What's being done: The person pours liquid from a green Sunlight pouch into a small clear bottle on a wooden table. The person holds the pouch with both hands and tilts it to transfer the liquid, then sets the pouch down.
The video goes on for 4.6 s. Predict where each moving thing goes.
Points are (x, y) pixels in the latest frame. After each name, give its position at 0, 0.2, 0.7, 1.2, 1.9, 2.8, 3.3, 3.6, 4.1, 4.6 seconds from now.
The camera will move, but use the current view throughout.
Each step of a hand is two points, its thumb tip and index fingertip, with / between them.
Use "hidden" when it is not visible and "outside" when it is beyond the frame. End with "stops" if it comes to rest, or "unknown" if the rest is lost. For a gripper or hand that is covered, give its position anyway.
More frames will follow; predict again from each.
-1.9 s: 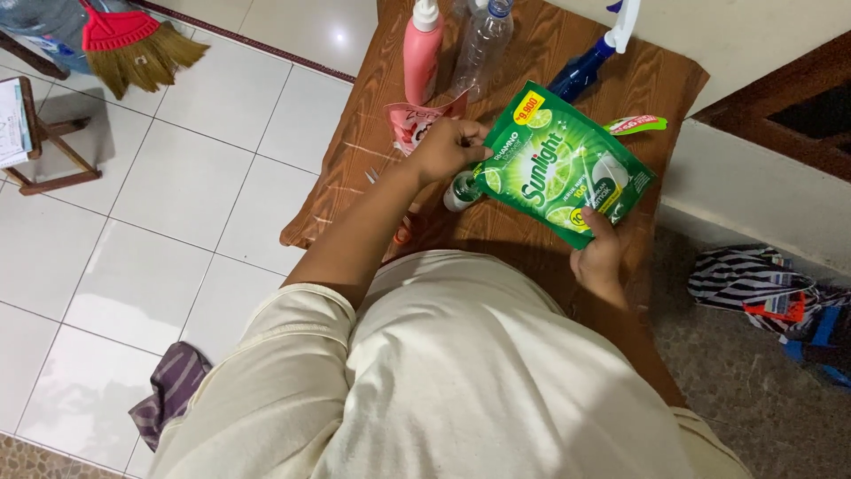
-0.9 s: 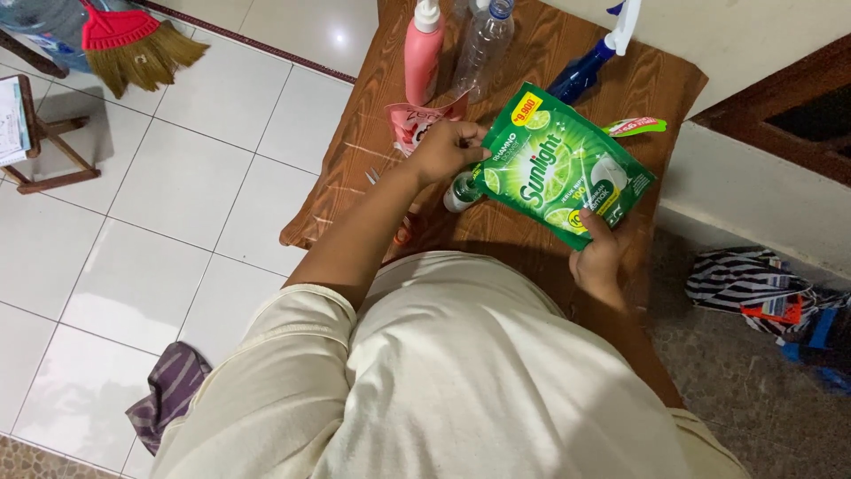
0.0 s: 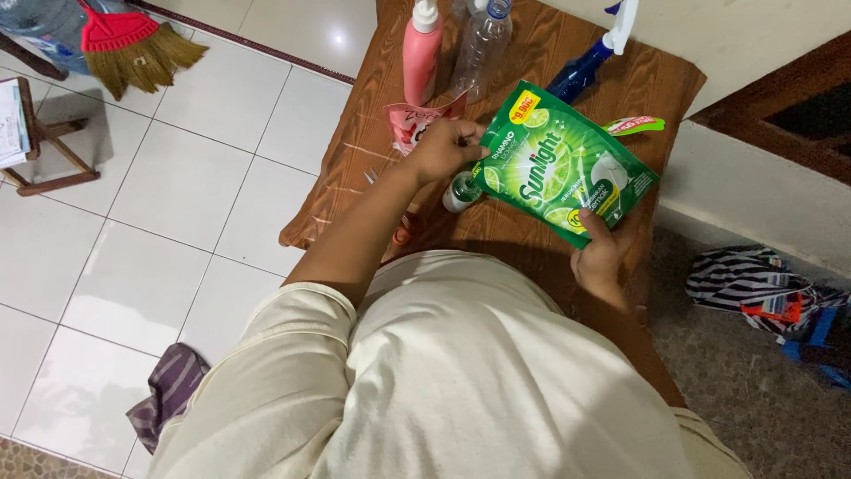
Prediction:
left hand: (489, 152)/(494, 142) (489, 156)/(494, 145) (499, 152)/(504, 141) (506, 153)/(511, 140) (495, 152)/(499, 143) stops
right hand: (578, 202)/(597, 190) (580, 190)/(612, 174) (583, 200)/(599, 187) (588, 198)/(595, 183) (584, 203)/(593, 191) (584, 206)/(589, 196) (580, 207)/(594, 198) (580, 206)/(591, 200) (584, 198)/(600, 187) (578, 207)/(591, 200)

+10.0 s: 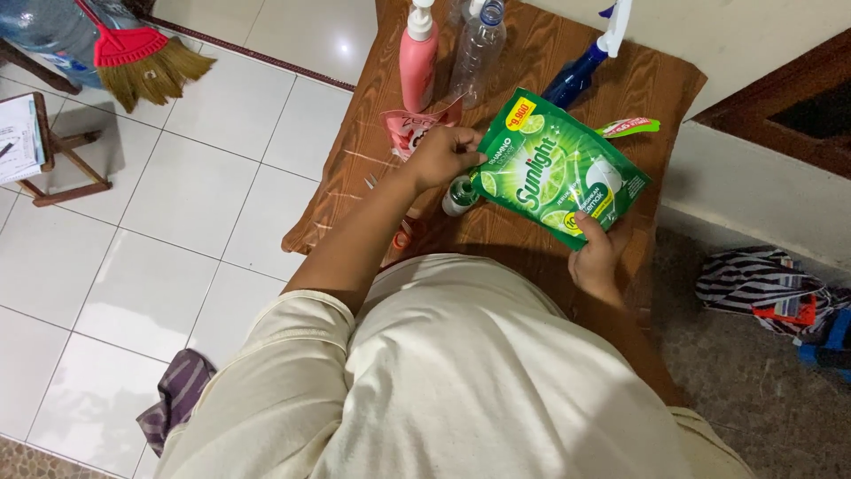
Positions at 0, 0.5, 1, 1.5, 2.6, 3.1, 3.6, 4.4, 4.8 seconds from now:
right hand: (577, 203)/(588, 197) (576, 202)/(604, 186) (574, 201)/(602, 184) (582, 206)/(589, 194) (583, 206)/(589, 194) (582, 212)/(588, 204) (574, 207)/(587, 200) (581, 206)/(587, 200) (586, 203)/(588, 192)

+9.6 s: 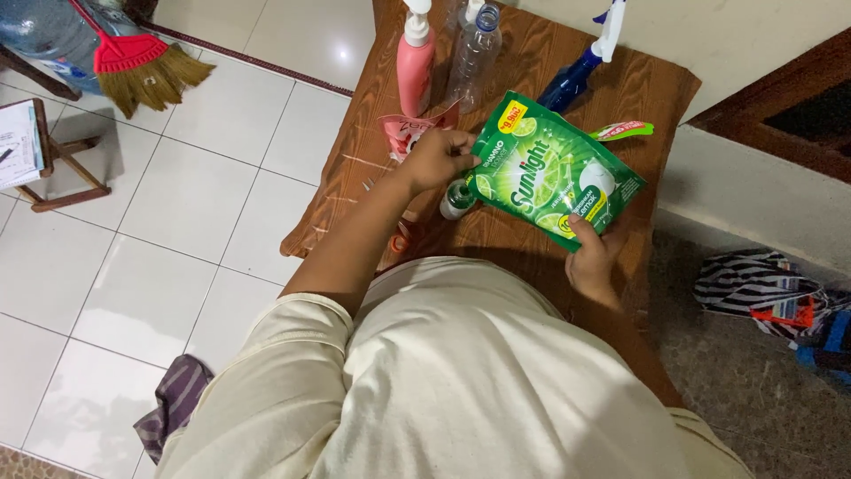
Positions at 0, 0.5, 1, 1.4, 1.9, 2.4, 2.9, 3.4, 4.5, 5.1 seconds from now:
left hand: (478, 161)/(483, 153) (480, 161)/(485, 152) (486, 159)/(491, 150) (493, 159)/(496, 151) (487, 162)/(491, 155) (480, 164)/(486, 156) (482, 164)/(488, 155) (479, 164)/(484, 154) (495, 157)/(499, 148) (486, 159)/(493, 148)

